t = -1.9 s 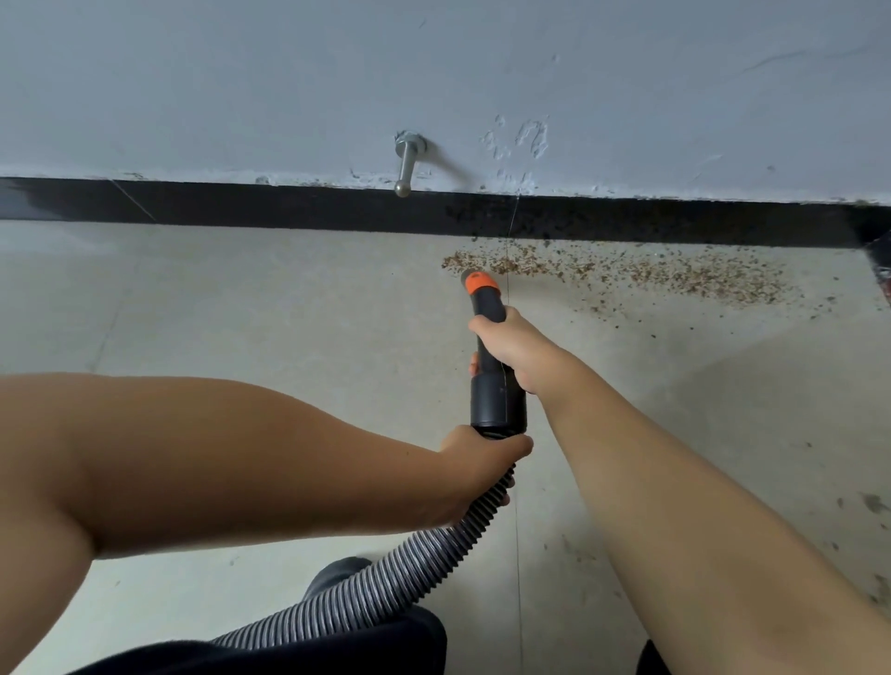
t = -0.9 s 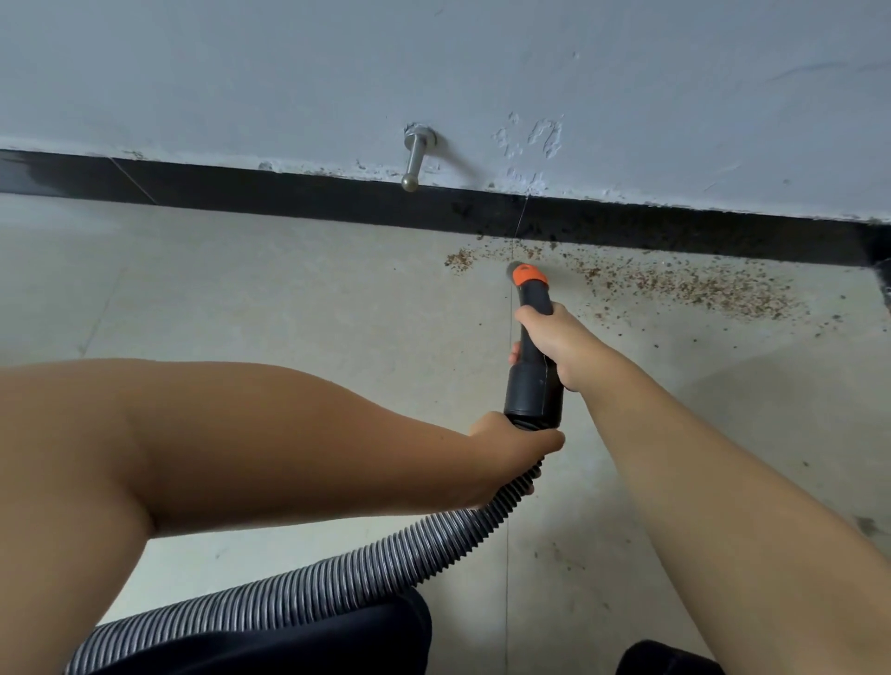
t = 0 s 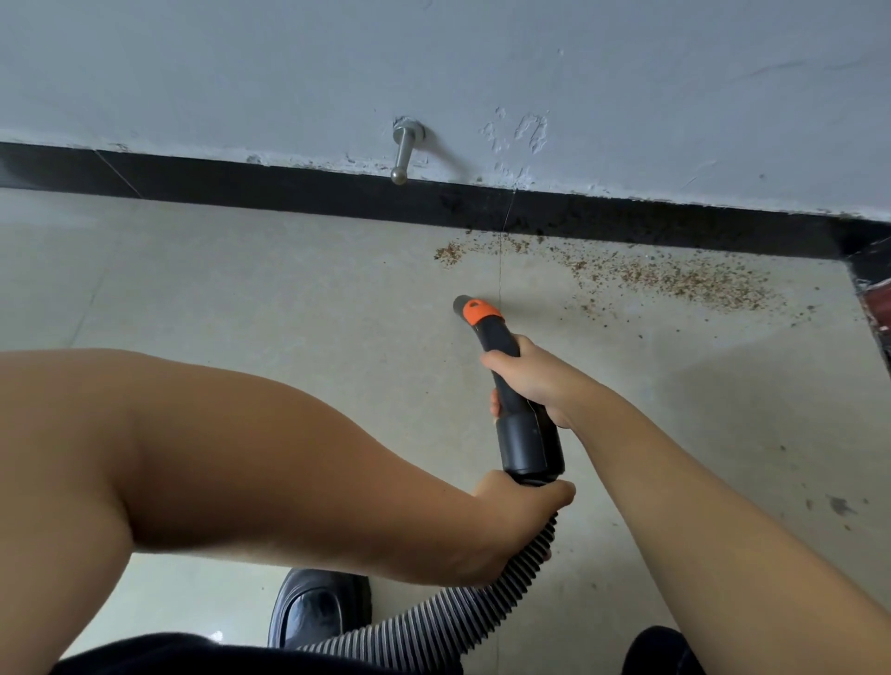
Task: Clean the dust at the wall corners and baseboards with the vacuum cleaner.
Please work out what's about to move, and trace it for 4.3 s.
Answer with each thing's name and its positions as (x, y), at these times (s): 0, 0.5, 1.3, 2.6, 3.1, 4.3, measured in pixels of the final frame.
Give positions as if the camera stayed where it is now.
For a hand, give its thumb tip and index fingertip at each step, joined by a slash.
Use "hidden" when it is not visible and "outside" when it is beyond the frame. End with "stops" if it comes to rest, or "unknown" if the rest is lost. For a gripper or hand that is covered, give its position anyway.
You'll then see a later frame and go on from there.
black ribbed vacuum hose with orange-collared handle: (530, 448) (480, 381) (515, 367) (511, 373) (604, 474) (613, 449)
left hand: (569, 491)/(552, 499) (510, 411)/(499, 418) (543, 400)/(530, 404) (540, 409)/(526, 415) (630, 531)/(606, 529) (638, 501)/(616, 499)
right hand: (482, 360)/(486, 348) (452, 302)/(461, 292) (486, 291)/(493, 284) (485, 296)/(490, 286) (597, 382)/(604, 378) (600, 360)/(603, 355)

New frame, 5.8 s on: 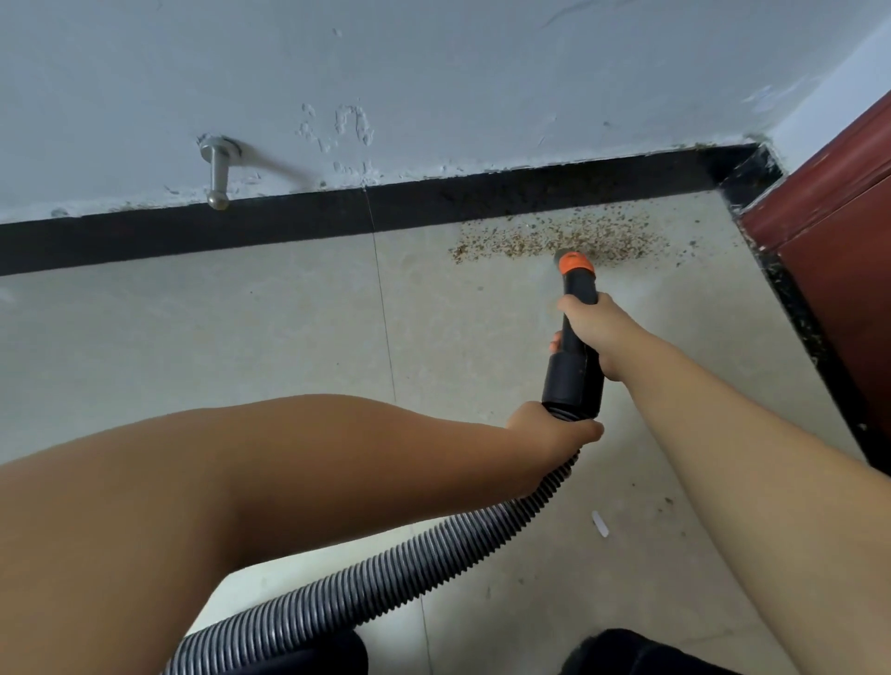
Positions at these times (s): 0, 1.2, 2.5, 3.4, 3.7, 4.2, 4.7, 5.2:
black ribbed vacuum hose with orange-collared handle: (572, 385) (553, 355) (550, 333) (568, 340) (574, 374) (688, 418) (666, 406) (716, 370)
left hand: (599, 431)/(577, 431) (582, 391)/(564, 395) (578, 368)/(560, 370) (601, 380)/(582, 383) (612, 415)/(593, 420) (717, 458)/(695, 475) (692, 443)/(674, 450) (751, 411)/(712, 410)
right hand: (555, 306)/(565, 304) (532, 279)/(540, 274) (516, 259)/(521, 259) (536, 269)/(540, 265) (543, 296)/(548, 294) (655, 332)/(659, 336) (637, 319)/(642, 318) (700, 290)/(703, 294)

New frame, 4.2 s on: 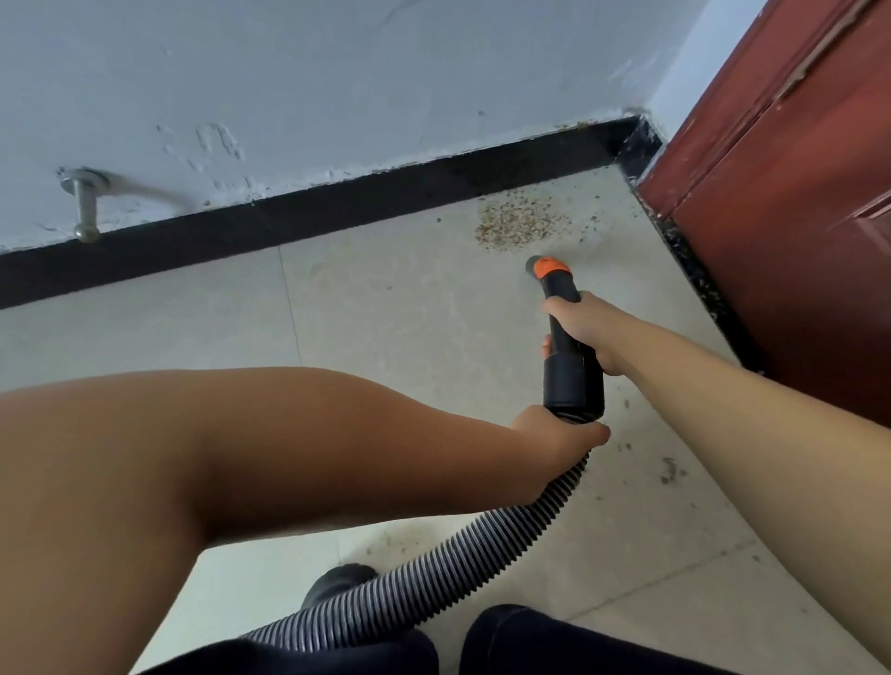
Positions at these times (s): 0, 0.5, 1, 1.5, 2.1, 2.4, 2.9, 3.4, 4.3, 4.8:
black ribbed vacuum hose with orange-collared handle: (574, 388) (556, 379) (606, 338) (548, 365) (593, 312) (570, 335) (592, 333) (550, 341) (534, 329) (562, 271)
left hand: (597, 423)/(576, 442) (578, 411)/(561, 421) (631, 373)/(604, 377) (585, 402)/(567, 410) (615, 342)/(595, 351) (600, 369)/(583, 374) (613, 369)/(592, 378) (573, 378)/(559, 382) (567, 361)/(556, 367) (575, 300)/(562, 305)
right hand: (541, 309)/(548, 312) (525, 299)/(533, 297) (587, 263)/(594, 267) (500, 291)/(504, 290) (572, 241)/(578, 247) (529, 263)/(534, 259) (574, 261)/(579, 270) (516, 268)/(521, 268) (490, 259)/(493, 258) (558, 203)/(563, 212)

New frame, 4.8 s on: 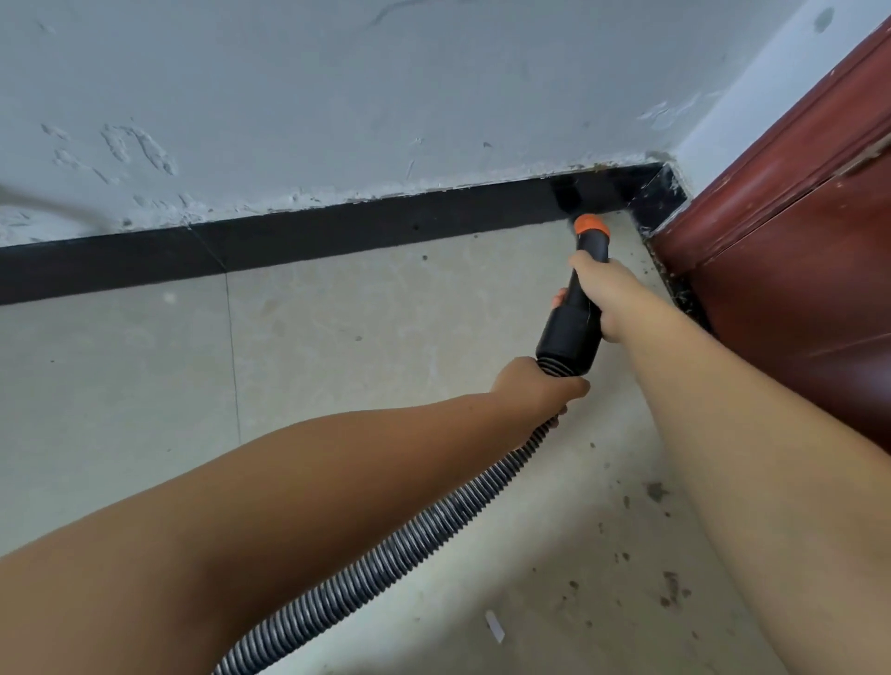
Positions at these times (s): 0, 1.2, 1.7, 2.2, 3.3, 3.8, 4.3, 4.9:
black ribbed vacuum hose with orange-collared handle: (568, 344) (627, 435) (620, 357) (660, 354) (579, 356) (571, 367) (574, 411) (483, 419)
left hand: (582, 388)/(565, 387) (635, 495)/(614, 484) (632, 404)/(606, 401) (676, 410)/(649, 412) (594, 412)/(576, 415) (588, 424)/(575, 429) (599, 473)/(584, 476) (524, 501)/(499, 502)
right hand: (568, 260)/(573, 269) (638, 344)/(642, 354) (629, 272)/(633, 289) (645, 272)/(651, 290) (566, 269)/(571, 282) (564, 278)/(569, 290) (545, 313)/(549, 319) (437, 307)/(449, 303)

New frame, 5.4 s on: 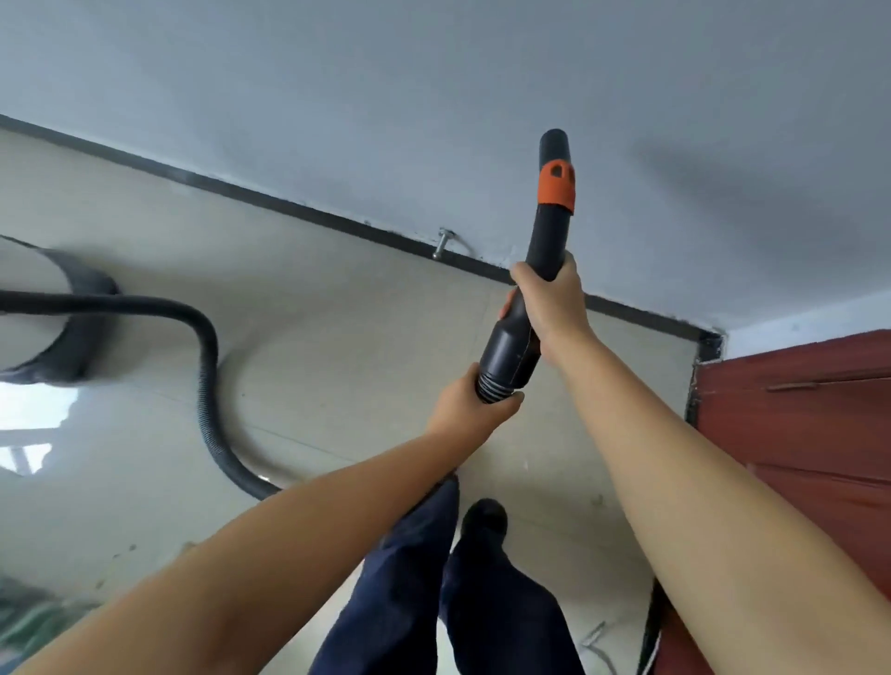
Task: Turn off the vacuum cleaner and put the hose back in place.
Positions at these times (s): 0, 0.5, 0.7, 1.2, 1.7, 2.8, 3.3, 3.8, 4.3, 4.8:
black ribbed vacuum hose with orange-collared handle: (508, 358) outside outside outside outside outside outside outside outside outside
left hand: (520, 396)/(502, 376) outside outside unknown

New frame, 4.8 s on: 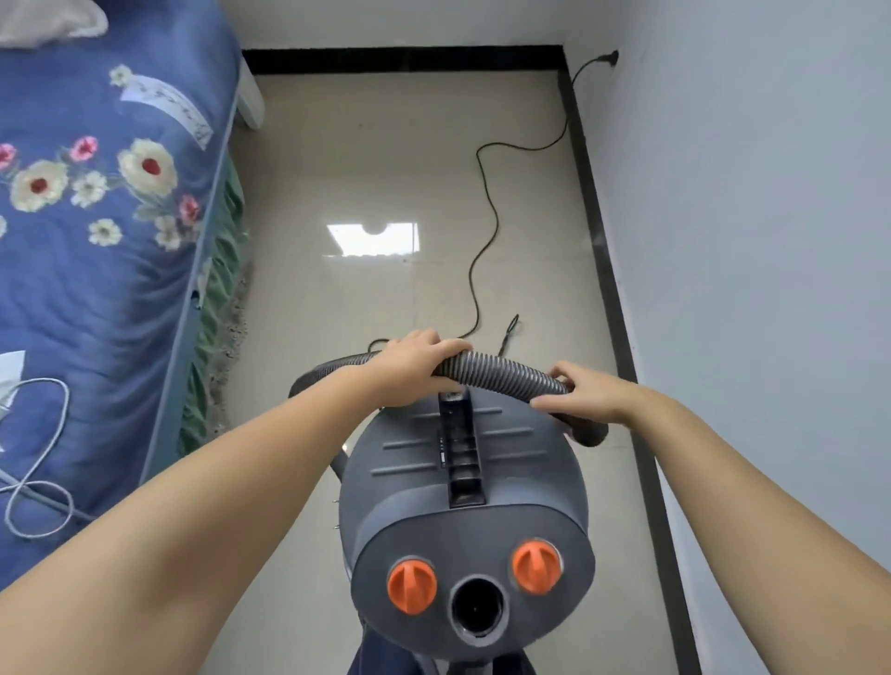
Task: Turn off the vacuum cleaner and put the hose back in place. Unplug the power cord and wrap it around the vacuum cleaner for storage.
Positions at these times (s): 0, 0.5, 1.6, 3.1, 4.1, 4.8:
black ribbed vacuum hose with orange-collared handle: (494, 373) (482, 381) (480, 396) stops
left hand: (460, 381)/(470, 343) (445, 367)/(424, 374) (404, 314)/(400, 302) outside outside outside
right hand: (529, 403)/(542, 388) (506, 366)/(515, 372) (473, 325)/(477, 294) outside outside outside

